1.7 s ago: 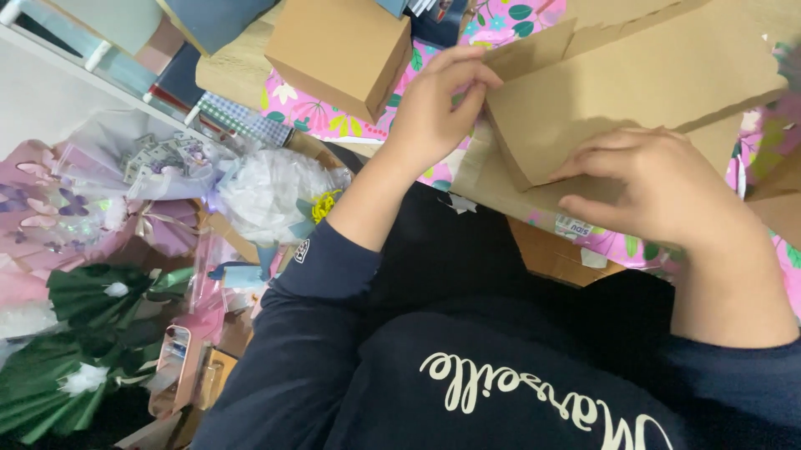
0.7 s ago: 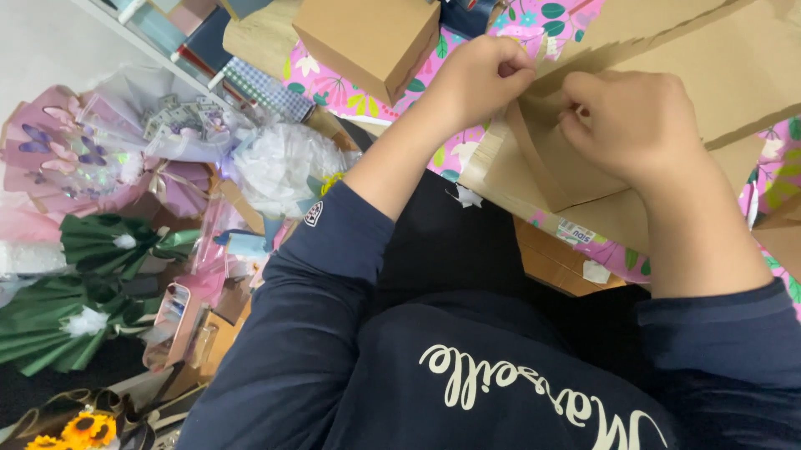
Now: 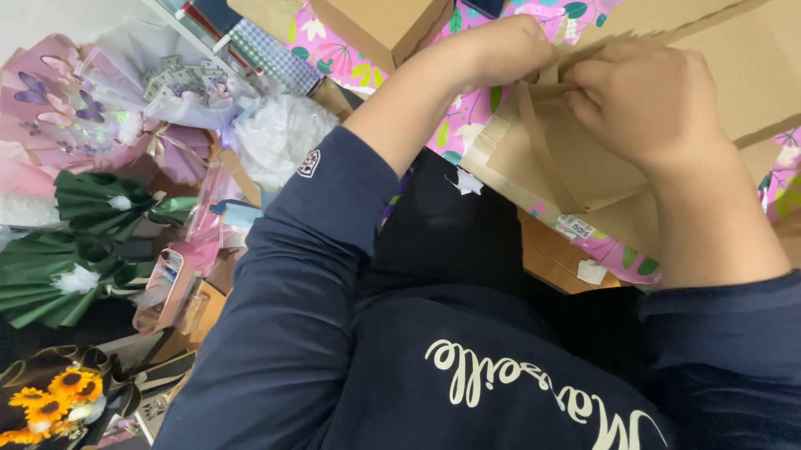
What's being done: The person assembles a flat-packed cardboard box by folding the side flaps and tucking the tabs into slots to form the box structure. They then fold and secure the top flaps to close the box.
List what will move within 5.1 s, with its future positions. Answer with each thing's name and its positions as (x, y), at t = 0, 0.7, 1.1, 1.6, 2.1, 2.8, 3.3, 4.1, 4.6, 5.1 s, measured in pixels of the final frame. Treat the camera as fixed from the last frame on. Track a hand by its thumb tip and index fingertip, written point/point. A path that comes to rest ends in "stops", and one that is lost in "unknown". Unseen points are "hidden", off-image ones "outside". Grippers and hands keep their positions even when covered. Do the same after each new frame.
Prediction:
brown cardboard box with scalloped lid: (651, 87) (636, 154) (652, 122) (638, 152) (644, 143) (630, 144) (625, 137) (646, 100) (638, 86) (662, 86)
left hand: (538, 57)/(519, 51) (543, 97)/(554, 111) (551, 171)/(548, 178) (554, 201)/(539, 215) (561, 207)/(539, 217) (563, 219)/(534, 226) (559, 225)/(544, 235) (549, 196)/(562, 201) (580, 196)/(573, 204) (510, 126)/(514, 101)
right hand: (576, 89)/(576, 84) (602, 77)/(579, 161) (594, 153)/(586, 177) (591, 193)/(581, 201) (593, 192)/(590, 211) (587, 215)/(582, 201) (575, 224)/(569, 208) (573, 201)/(570, 204) (569, 204)/(568, 200) (600, 191)/(604, 175)

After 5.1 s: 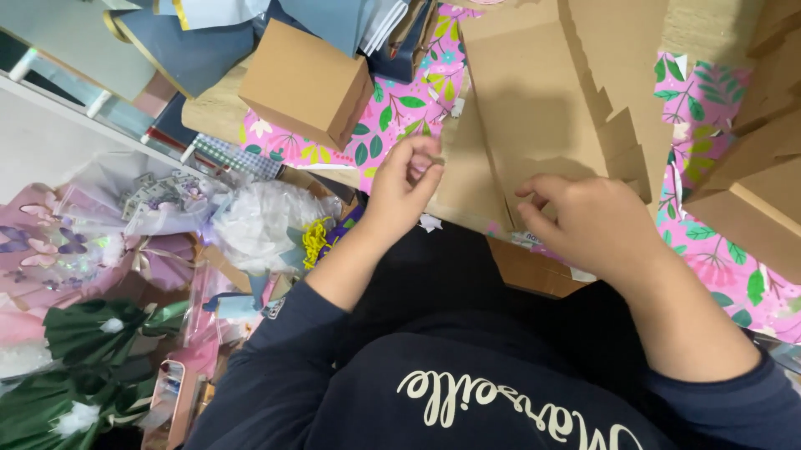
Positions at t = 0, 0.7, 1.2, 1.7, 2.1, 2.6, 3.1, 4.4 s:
brown cardboard box with scalloped lid: (544, 110) (542, 127) (584, 137) (604, 142) (605, 143) (605, 138) (577, 147) (612, 148)
left hand: (440, 169)/(436, 148) (487, 160)/(489, 152) (539, 186)/(524, 188) (565, 169)/(560, 157) (542, 175)/(550, 172) (591, 141)/(624, 160) (548, 212)/(478, 95) (545, 237)/(572, 223)
right hand: (527, 204)/(528, 190) (567, 201)/(577, 214) (557, 207)/(568, 212) (594, 213)/(584, 237) (585, 201)/(570, 218) (604, 195)/(602, 198) (581, 227)/(586, 245) (574, 215)/(584, 230)

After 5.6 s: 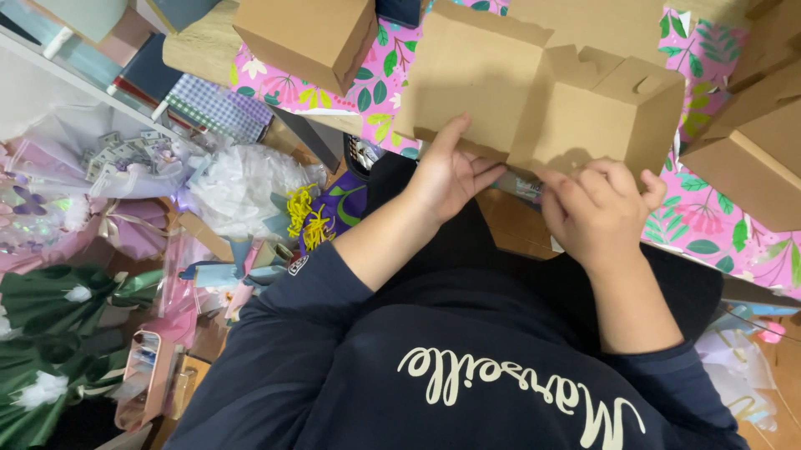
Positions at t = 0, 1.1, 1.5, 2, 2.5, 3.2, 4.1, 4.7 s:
brown cardboard box with scalloped lid: (551, 103) (529, 137) (523, 129) (535, 122) (538, 119) (543, 118) (549, 111) (552, 106)
left hand: (468, 119)/(494, 117) (509, 218)/(514, 199) (519, 218)/(514, 182) (548, 183)/(536, 187) (577, 163)/(561, 175) (571, 158)/(568, 161) (563, 167)/(575, 157) (568, 164)/(580, 153)
right hand: (554, 175)/(545, 181) (572, 186)/(555, 184) (567, 193)/(566, 184) (582, 167)/(613, 154) (594, 168)/(594, 172) (599, 159)/(590, 165) (583, 165)/(596, 166) (582, 165)/(604, 176)

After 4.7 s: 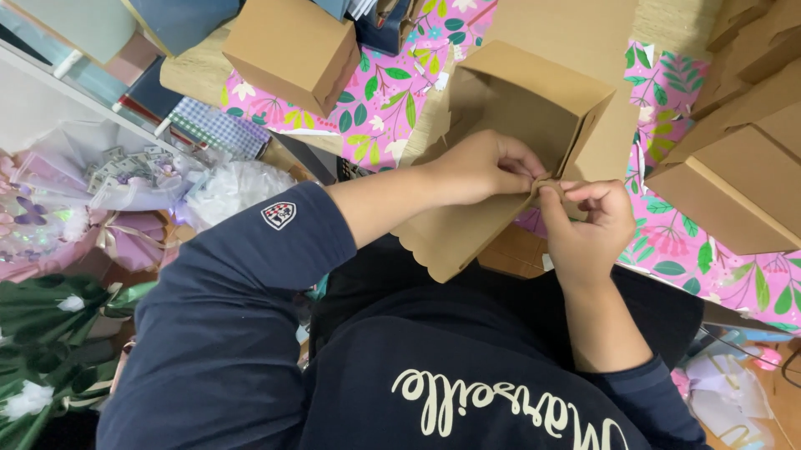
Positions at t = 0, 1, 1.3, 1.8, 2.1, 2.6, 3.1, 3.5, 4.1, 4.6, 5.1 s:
brown cardboard box with scalloped lid: (519, 131) (526, 129) (529, 119) (525, 102) (541, 111) (545, 177) (547, 222) (491, 188) (424, 207) (507, 193) (546, 151)
left hand: (534, 186)/(546, 176) (547, 189)/(556, 168) (546, 182)/(550, 162) (547, 168)/(543, 139) (561, 182)/(559, 154) (483, 115)/(491, 107) (481, 170)/(478, 160) (411, 134)/(403, 148) (416, 140)/(414, 150) (450, 128)/(416, 149) (465, 137)/(462, 160)
right hand: (549, 187)/(568, 198) (572, 184)/(587, 168) (553, 183)/(555, 176) (527, 205)/(541, 160) (560, 195)/(626, 161) (610, 201)/(624, 174) (608, 194)/(609, 176) (640, 205)/(655, 173) (464, 226)/(486, 160) (570, 112)/(584, 110) (719, 132)/(710, 77)

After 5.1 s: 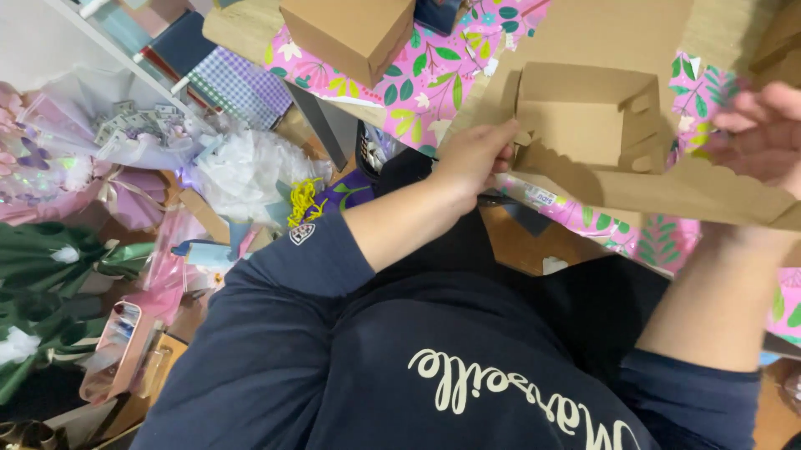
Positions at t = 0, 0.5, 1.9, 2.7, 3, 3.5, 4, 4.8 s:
brown cardboard box with scalloped lid: (595, 144) (563, 85) (571, 67) (602, 63) (611, 64) (583, 71) (587, 80) (577, 82)
left hand: (514, 122)/(507, 145) (501, 133)/(500, 153) (537, 129)/(541, 141) (561, 133)/(562, 140) (572, 136)/(574, 138) (575, 152)/(593, 137) (571, 104)/(576, 111) (562, 124)/(568, 131)
right hand: (775, 140)/(767, 88) (572, 200)/(626, 169) (555, 146)/(539, 118) (607, 115)/(597, 133) (606, 116)/(602, 144) (594, 119)/(606, 120) (581, 134)/(591, 132) (579, 157)/(573, 149)

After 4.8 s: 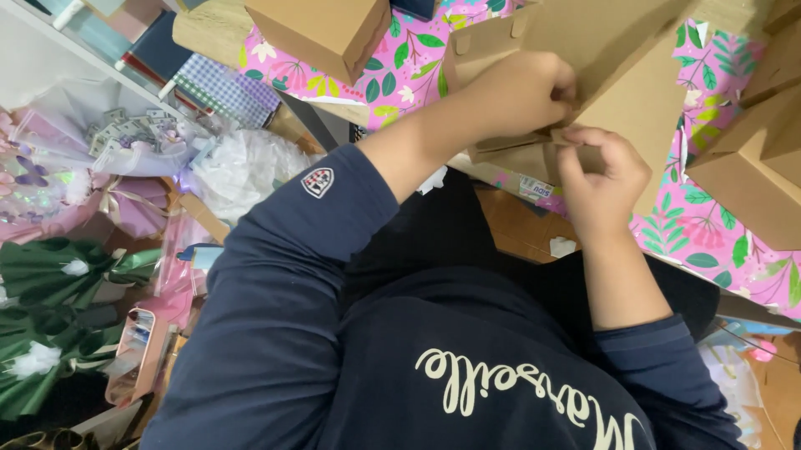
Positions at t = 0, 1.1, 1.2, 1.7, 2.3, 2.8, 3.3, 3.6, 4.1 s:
left hand: (556, 109)/(563, 116) (592, 115)/(565, 115) (591, 116)/(566, 114) (583, 118)/(559, 116) (613, 127)/(563, 116) (602, 117)/(574, 129) (575, 130)/(578, 126) (571, 130)/(574, 121) (574, 131)/(554, 135)
right hand: (575, 144)/(569, 136) (620, 139)/(608, 150) (617, 138)/(606, 149) (603, 132)/(588, 145) (617, 144)/(609, 126) (613, 140)/(619, 130) (611, 141)/(618, 139) (612, 137)/(641, 120) (581, 143)/(589, 146)

